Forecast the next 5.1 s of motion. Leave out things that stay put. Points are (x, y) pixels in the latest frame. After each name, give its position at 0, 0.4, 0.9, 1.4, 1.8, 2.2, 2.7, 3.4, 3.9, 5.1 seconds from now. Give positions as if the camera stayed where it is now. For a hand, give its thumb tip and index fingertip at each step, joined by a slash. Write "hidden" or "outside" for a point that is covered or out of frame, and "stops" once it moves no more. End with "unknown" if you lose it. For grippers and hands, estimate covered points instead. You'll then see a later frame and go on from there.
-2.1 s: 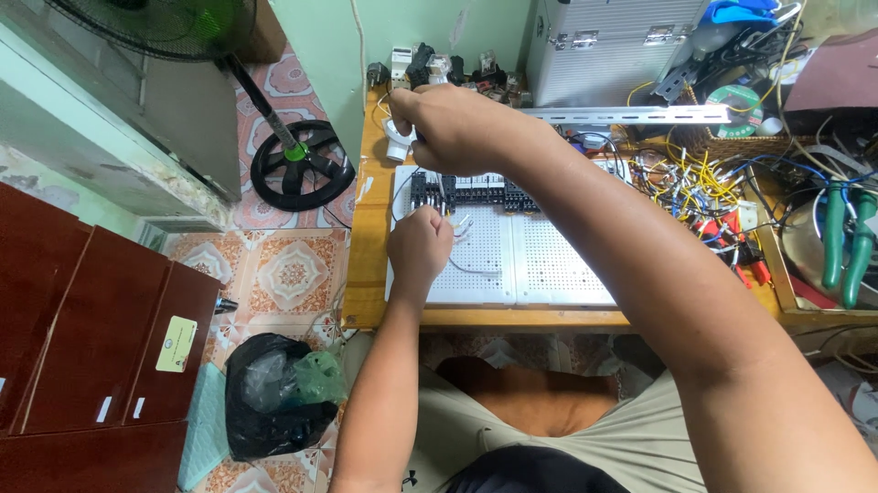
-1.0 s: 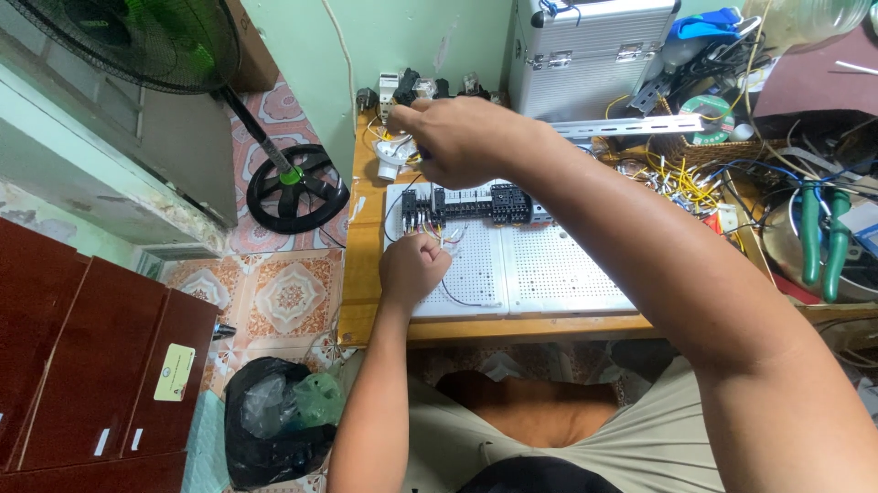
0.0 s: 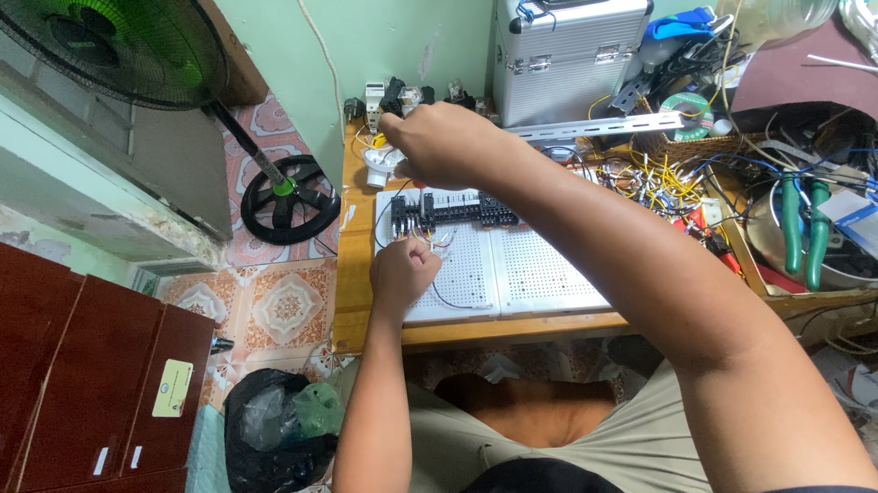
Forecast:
blue and orange screwdriver: (416, 182) (416, 181) (412, 162) (664, 314) (764, 415) (750, 399) (623, 258) (441, 181) (414, 169) (416, 171)
short grey wire: (450, 303) (450, 304) (448, 303) (507, 283) hidden hidden hidden hidden hidden hidden
left hand: (428, 264)/(426, 270) (428, 265)/(426, 273) (429, 265)/(427, 274) (478, 233)/(476, 237) (639, 193)/(637, 205) (619, 194)/(611, 196) (431, 238)/(424, 248) (420, 255)/(424, 257) (428, 248)/(424, 255) (419, 264)/(414, 278)
right hand: (404, 165)/(403, 143) (398, 170)/(405, 148) (402, 173)/(399, 156) (688, 325)/(692, 318) (781, 420)/(773, 413) (781, 411)/(767, 401) (647, 251)/(667, 229) (440, 171)/(438, 150) (406, 170)/(394, 143) (401, 180)/(403, 149)

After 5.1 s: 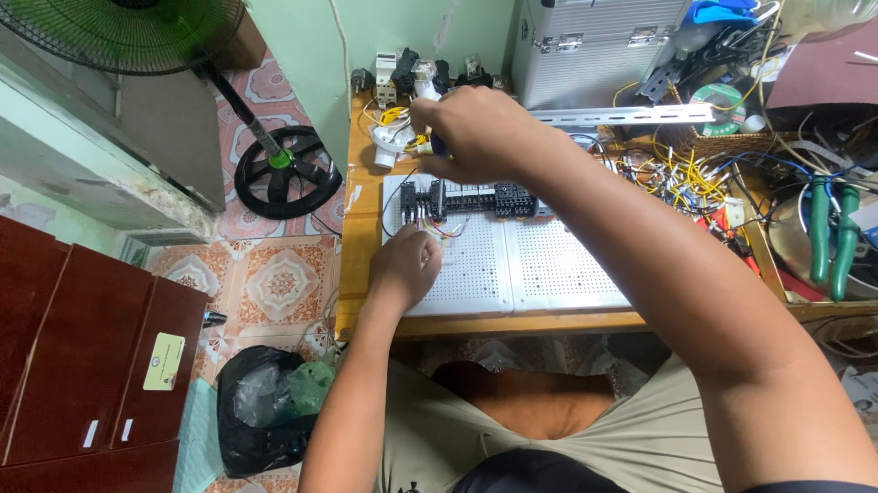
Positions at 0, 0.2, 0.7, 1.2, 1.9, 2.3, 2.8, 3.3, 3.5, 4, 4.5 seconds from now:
blue and orange screwdriver: (439, 153) (442, 160) (446, 175) (445, 168) (434, 160) (442, 155) (436, 149) (427, 150) (429, 152) stops
looped yellow wire: (437, 251) (437, 251) (437, 251) (437, 251) (437, 251) (437, 251) hidden hidden hidden hidden (446, 235)
left hand: (432, 252)/(427, 266) (431, 255)/(427, 269) (458, 196)/(440, 179) (455, 178)/(446, 184) (443, 178)/(443, 180) (432, 207)/(425, 214) (445, 228)/(438, 248) (435, 234)/(433, 252) (435, 236)/(433, 254) (432, 237)/(431, 256) (433, 246)/(429, 260)
right hand: (422, 163)/(426, 129) (423, 159)/(433, 133) (401, 162)/(454, 139) (432, 158)/(445, 124) (421, 164)/(426, 127) (429, 165)/(432, 134) (426, 143)/(429, 111) (419, 146)/(419, 110) (423, 145)/(418, 112) (426, 130)/(437, 138) (437, 157)/(410, 143)

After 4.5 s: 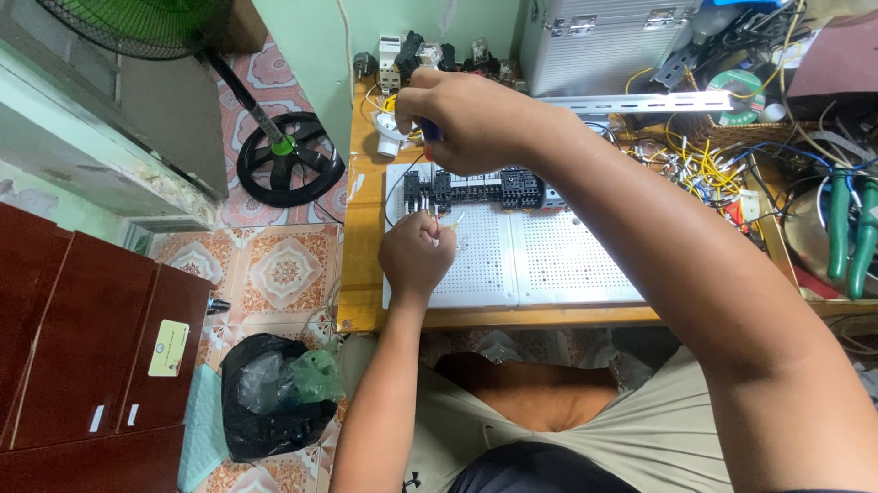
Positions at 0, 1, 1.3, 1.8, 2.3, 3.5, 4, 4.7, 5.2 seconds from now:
looped yellow wire: (450, 227) (452, 230) (452, 248) stops
left hand: (436, 238)/(432, 252) (431, 233)/(431, 247) (462, 249)/(464, 256) (579, 244)/(570, 256) (479, 218)/(486, 218) (430, 224)/(431, 242) (429, 225)/(429, 243) (431, 225)/(427, 231) (428, 226)/(426, 245)
right hand: (441, 146)/(412, 131) (445, 139)/(416, 118) (431, 144)/(420, 136) (433, 140)/(427, 115) (449, 123)/(429, 113) (426, 120)/(429, 96) (425, 132)/(413, 113) (414, 113)/(418, 109) (420, 136)/(404, 111)

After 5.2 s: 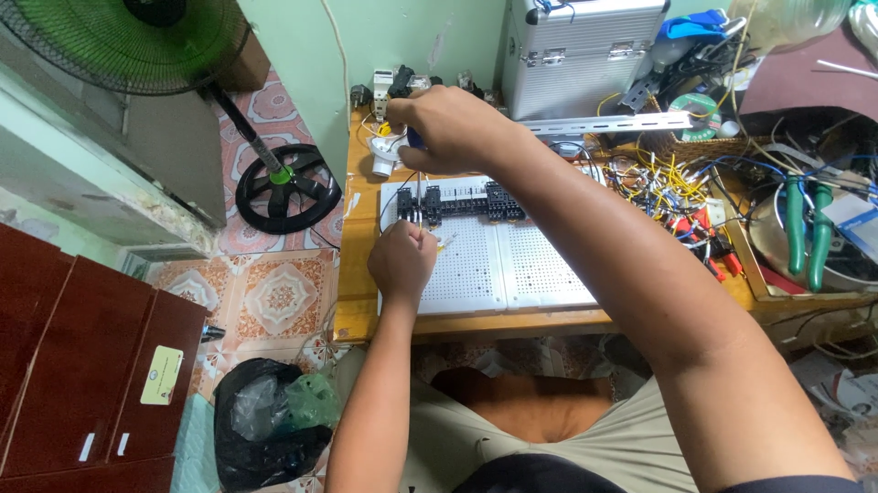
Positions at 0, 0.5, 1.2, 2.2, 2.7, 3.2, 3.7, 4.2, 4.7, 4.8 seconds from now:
left hand: (420, 238)/(419, 255) (418, 239)/(417, 255) (420, 245)/(418, 256) (428, 237)/(428, 249) (578, 252)/(564, 254) (579, 245)/(560, 249) (424, 224)/(417, 227) (414, 237)/(412, 234) (413, 238)/(413, 246) (413, 238)/(412, 244)
right hand: (410, 151)/(396, 130) (390, 124)/(429, 108) (414, 152)/(401, 127) (382, 160)/(402, 118) (427, 159)/(395, 135) (413, 151)/(407, 128) (429, 152)/(399, 127) (414, 157)/(393, 126) (409, 152)/(406, 121) (403, 148)/(421, 121)

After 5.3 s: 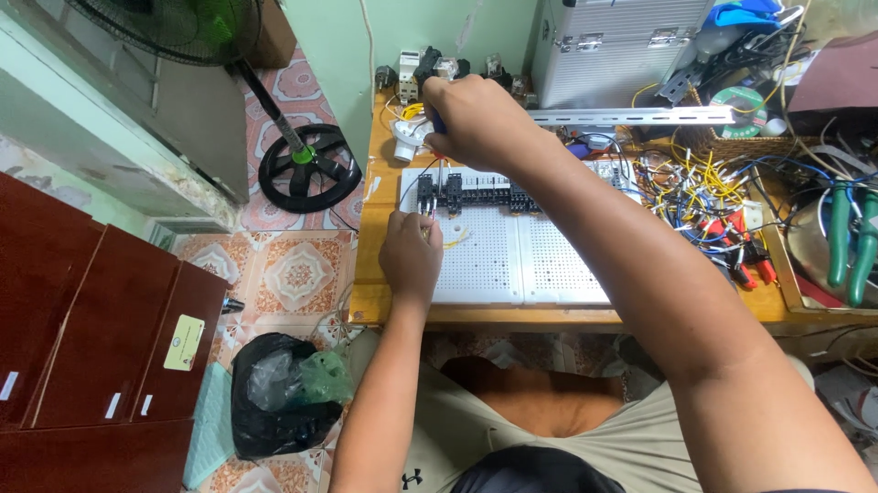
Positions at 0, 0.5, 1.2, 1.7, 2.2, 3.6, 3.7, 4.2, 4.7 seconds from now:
left hand: (431, 224)/(428, 232) (435, 222)/(429, 229) (432, 225)/(428, 226) (434, 223)/(431, 224) (434, 226)/(431, 226) (433, 240)/(430, 232) (432, 238)/(432, 226) (455, 223)/(433, 253) (439, 215)/(422, 203)
right hand: (437, 137)/(443, 117) (437, 122)/(441, 103) (397, 123)/(432, 117) (419, 137)/(422, 132) (427, 130)/(422, 116) (434, 138)/(422, 111) (436, 147)/(418, 111) (440, 142)/(418, 111) (421, 144)/(429, 103)

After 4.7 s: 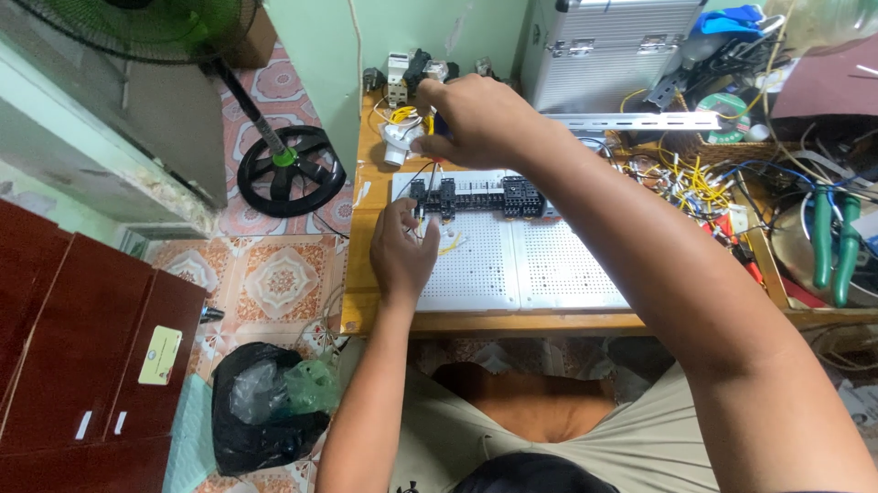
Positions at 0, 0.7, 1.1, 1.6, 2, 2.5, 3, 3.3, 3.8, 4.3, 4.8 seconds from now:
blue and orange screwdriver: (436, 157) (427, 153) (430, 145) (427, 150) (434, 149) (435, 157) (436, 146) (461, 106) (460, 106) (452, 112) (439, 117)
left hand: (433, 220)/(415, 207) (436, 164)/(431, 162) (410, 192)/(409, 198) (424, 228)/(409, 215) (426, 229)/(408, 216) (406, 210)/(411, 205) (432, 166)/(444, 154) (448, 165)/(457, 160) (446, 171)/(454, 165) (445, 165)/(445, 170) (439, 177)/(447, 172)
right hand: (416, 148)/(424, 106) (420, 136)/(410, 113) (418, 138)/(427, 104) (419, 145)/(418, 109) (416, 145)/(430, 110) (411, 153)/(422, 120) (414, 152)/(419, 111) (447, 100)/(448, 71) (446, 96)/(451, 73) (442, 104)/(448, 84) (424, 119)/(425, 87)

